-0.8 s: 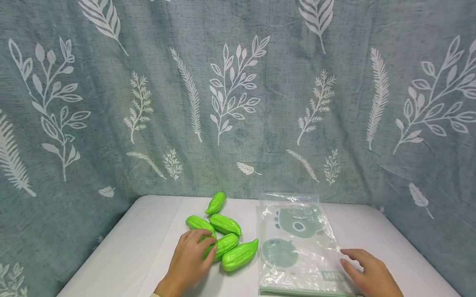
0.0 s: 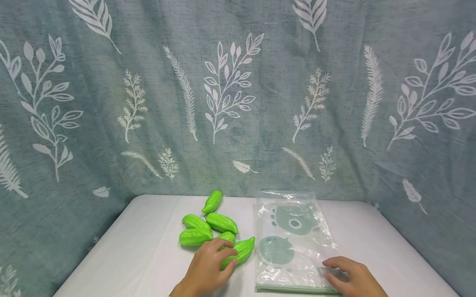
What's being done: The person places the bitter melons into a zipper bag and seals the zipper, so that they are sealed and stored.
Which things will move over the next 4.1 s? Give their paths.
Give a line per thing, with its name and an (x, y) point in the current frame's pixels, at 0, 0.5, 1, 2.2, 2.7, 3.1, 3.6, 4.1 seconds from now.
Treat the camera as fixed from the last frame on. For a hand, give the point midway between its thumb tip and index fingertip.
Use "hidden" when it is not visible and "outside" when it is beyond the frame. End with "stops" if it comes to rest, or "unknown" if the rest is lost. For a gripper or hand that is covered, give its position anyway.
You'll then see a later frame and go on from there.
left hand: (242, 253) (248, 261) (261, 265) (291, 295) outside (285, 290) stops
right hand: (325, 265) (321, 275) (319, 277) (318, 264) (317, 263) (318, 266) (323, 273) (326, 274)

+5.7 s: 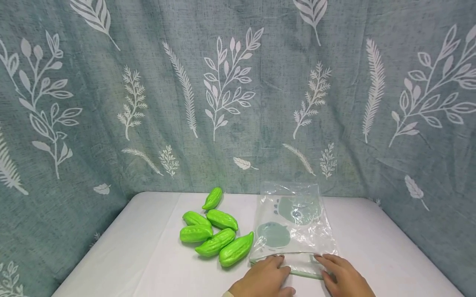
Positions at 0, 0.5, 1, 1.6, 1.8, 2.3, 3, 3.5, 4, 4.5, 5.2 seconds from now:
left hand: (296, 276) (299, 266) (299, 258) (299, 252) (296, 252) (292, 261) (245, 240) (221, 228) (203, 222) (193, 221) (194, 226)
right hand: (319, 262) (319, 269) (319, 265) (317, 259) (316, 257) stops

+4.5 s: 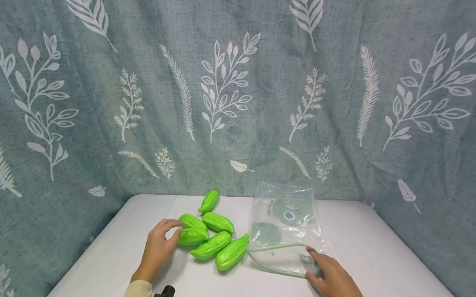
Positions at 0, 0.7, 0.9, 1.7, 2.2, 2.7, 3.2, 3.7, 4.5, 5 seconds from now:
green bitter melon: (192, 237) (192, 237) (191, 237) (192, 238) (192, 237) (192, 238) (191, 236) (192, 231) (197, 226) (201, 226)
left hand: (189, 224) (189, 228) (191, 230) (193, 234) (196, 232) (196, 234) (194, 233) (196, 230) (202, 223) (205, 222)

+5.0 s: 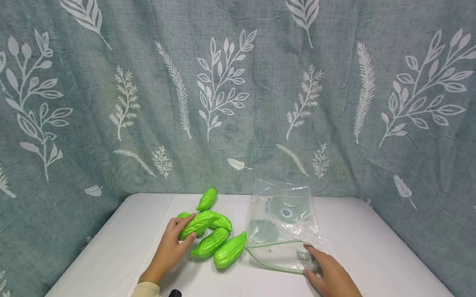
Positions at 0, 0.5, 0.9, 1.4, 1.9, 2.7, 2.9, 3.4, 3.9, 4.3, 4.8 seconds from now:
green bitter melon: (199, 224) (205, 225) (209, 226) (220, 233) (229, 238) (244, 246) (248, 249) (253, 254) (263, 261) (267, 264) (272, 265)
left hand: (203, 220) (209, 223) (212, 225) (222, 228) (231, 236) (245, 245) (249, 247) (254, 251) (261, 258) (264, 262) (272, 264)

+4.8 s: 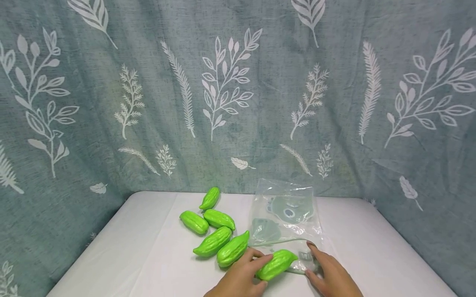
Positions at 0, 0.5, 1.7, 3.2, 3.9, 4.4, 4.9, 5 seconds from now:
green bitter melon: (275, 265) (282, 263) (286, 261) (289, 259) (288, 252) (281, 249) stops
left hand: (275, 264) (284, 264) (288, 263) (297, 272) (296, 266) (290, 262) (299, 270) (301, 274)

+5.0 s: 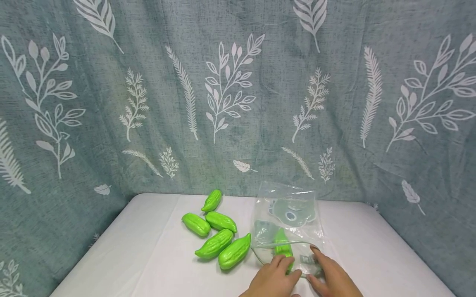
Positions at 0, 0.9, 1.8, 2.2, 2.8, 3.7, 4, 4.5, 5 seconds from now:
green bitter melon: (283, 251) (282, 245) (281, 237) stops
left hand: (302, 277) (299, 272) (301, 269) (300, 269) (303, 274) (269, 259) (257, 255) (238, 246) (237, 246)

